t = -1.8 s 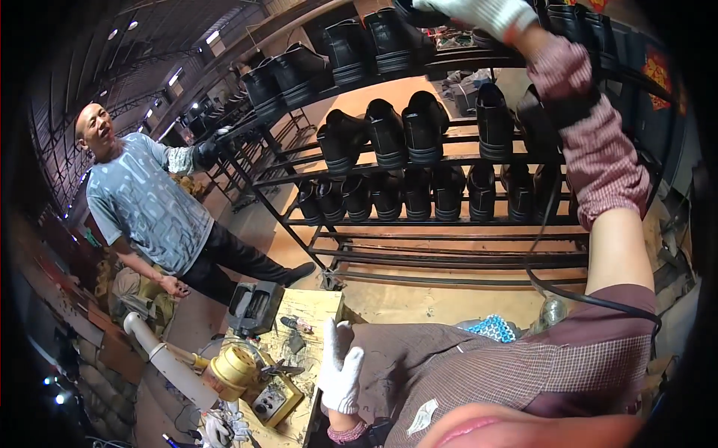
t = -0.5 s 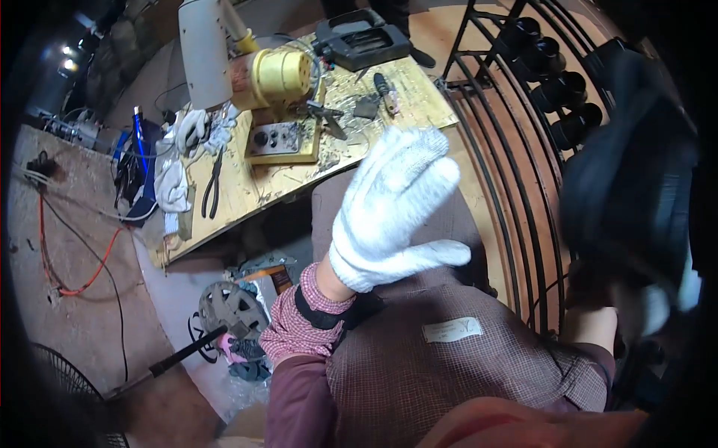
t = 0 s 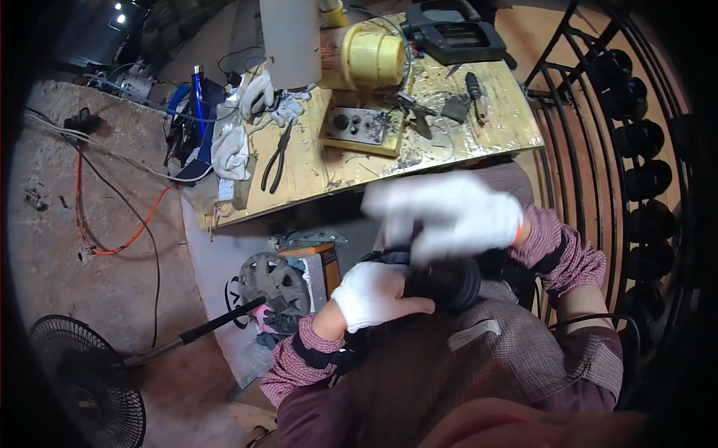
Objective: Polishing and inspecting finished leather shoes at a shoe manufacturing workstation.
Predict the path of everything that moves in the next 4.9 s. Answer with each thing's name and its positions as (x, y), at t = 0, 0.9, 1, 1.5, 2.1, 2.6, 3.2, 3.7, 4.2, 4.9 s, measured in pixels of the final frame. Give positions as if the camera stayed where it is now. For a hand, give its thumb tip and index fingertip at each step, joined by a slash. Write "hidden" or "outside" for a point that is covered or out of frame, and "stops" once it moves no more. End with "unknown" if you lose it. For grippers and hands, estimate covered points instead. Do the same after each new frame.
black leather shoe: (438, 280) (370, 191) (375, 194) (377, 199) (330, 171) (344, 185) (373, 194) (372, 190) (371, 213) (361, 225)
small black-bristled brush: (476, 96) (412, 174) (416, 176) (429, 200) (464, 99) (478, 113) stops
metal torch gun with blue hose: (415, 112) (415, 112) (415, 112) (415, 112) (415, 112) (424, 109) (449, 195) (460, 216) (435, 227) (443, 253)
left hand: (418, 312)/(395, 293) (395, 212)/(375, 194) (395, 214)/(376, 198) (400, 220)/(383, 205) (326, 175)/(313, 165) (350, 207)/(328, 194) (394, 219)/(370, 200) (376, 211)/(353, 191) (353, 201)/(350, 187) (300, 204)/(304, 196)
right hand: (422, 232)/(385, 175) (430, 204)/(423, 167) (433, 210)/(429, 170) (445, 222)/(447, 181) (457, 127)/(461, 98) (419, 120)/(417, 117) (434, 221)/(435, 201) (438, 236)/(449, 219) (427, 239)/(426, 228) (442, 266)/(436, 265)

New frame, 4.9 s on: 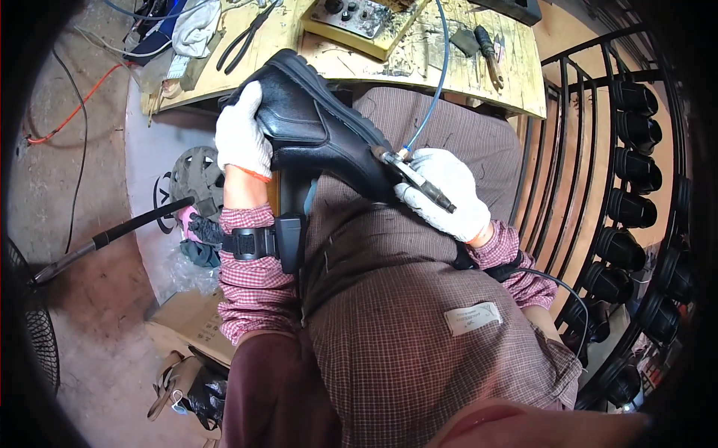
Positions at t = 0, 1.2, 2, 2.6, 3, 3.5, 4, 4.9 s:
black leather shoe: (320, 125) (324, 138) (543, 63) hidden hidden hidden hidden hidden
metal torch gun with blue hose: (413, 178) (448, 95) hidden hidden hidden hidden hidden (432, 26)
left hand: (255, 86)/(263, 79) (264, 138)/(286, 136) (492, 143)/(495, 53) unknown
right hand: (406, 194)/(401, 190) (430, 114)/(437, 86) (518, 197)/(571, 141) unknown

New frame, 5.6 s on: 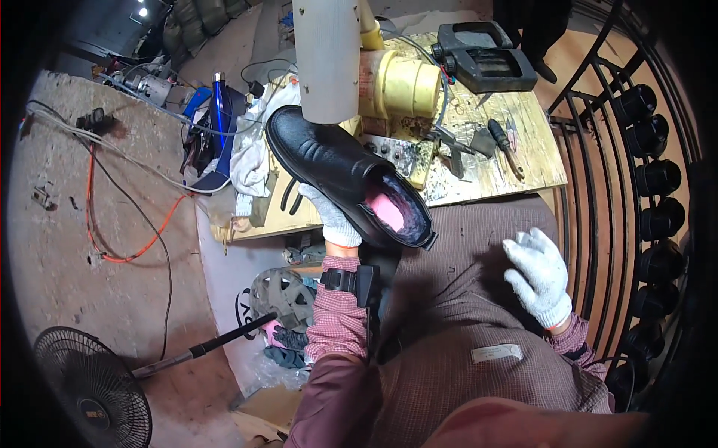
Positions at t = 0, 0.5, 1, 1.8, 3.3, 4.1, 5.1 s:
black leather shoe: (346, 174) (336, 183) (359, 198) (295, 149) (299, 166) (310, 170) (310, 171)
left hand: (295, 190)/(334, 159) (337, 167)/(363, 145) (305, 204)/(344, 174) (281, 136)/(252, 165) (278, 185)/(263, 200) (281, 196)/(272, 190) (266, 210)/(300, 176)
right hand: (511, 273)/(509, 245) (507, 267)/(502, 240) (512, 277)/(508, 250) (514, 276)/(510, 248) (468, 288)/(461, 278) (390, 242)/(361, 228) (508, 280)/(505, 250)

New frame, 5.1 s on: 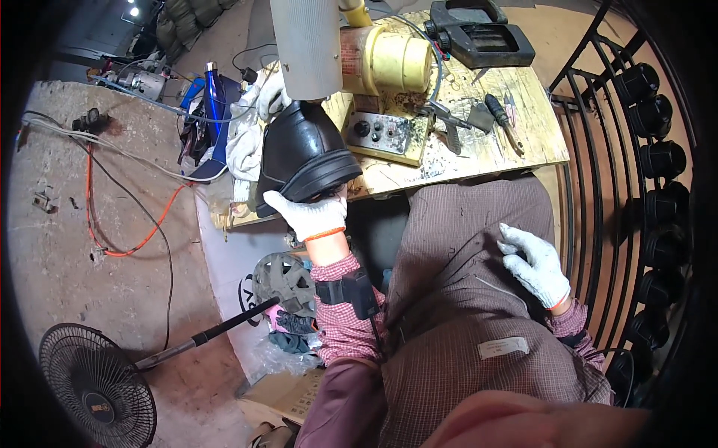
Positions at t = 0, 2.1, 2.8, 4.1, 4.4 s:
left hand: (260, 196)/(294, 160) (637, 150)/(675, 188) (547, 154)/(585, 152) (599, 288)/(610, 242) (554, 292)/(571, 244)
right hand: (509, 261)/(505, 229) (573, 322)/(562, 307) (534, 307)/(579, 270) unknown

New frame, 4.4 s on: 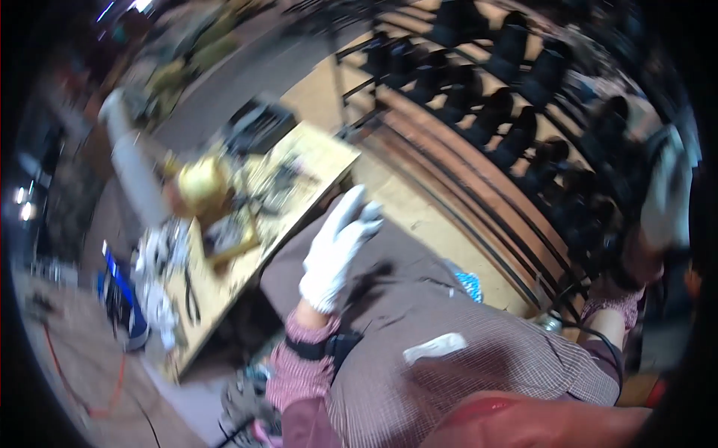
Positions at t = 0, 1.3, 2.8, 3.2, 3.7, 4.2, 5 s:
black leather shoe: hidden (195, 266) (187, 278) (192, 283) (222, 280) (266, 269) hidden
left hand: (359, 226)/(357, 193) (167, 290)/(180, 266) (159, 279)/(162, 286) (164, 297)/(170, 306) (198, 304)/(202, 267) (237, 296)/(259, 260) (424, 193)/(428, 149)

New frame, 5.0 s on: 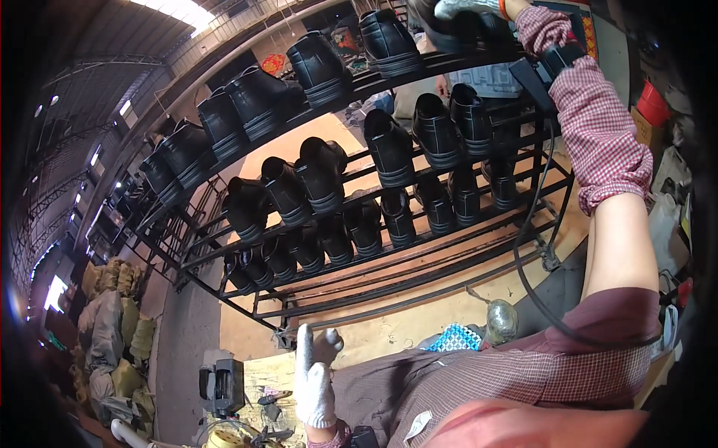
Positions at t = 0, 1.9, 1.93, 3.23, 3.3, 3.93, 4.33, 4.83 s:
black leather shoe: (389, 43) outside outside outside outside outside outside outside
left hand: (318, 361)/(306, 327) outside outside outside outside outside outside outside
right hand: (446, 15)/outside (343, 406)/(320, 400) (342, 406)/(319, 400) (344, 410)/(318, 411) (345, 410)/(320, 411) outside (372, 390)/(344, 388) (386, 445)/outside

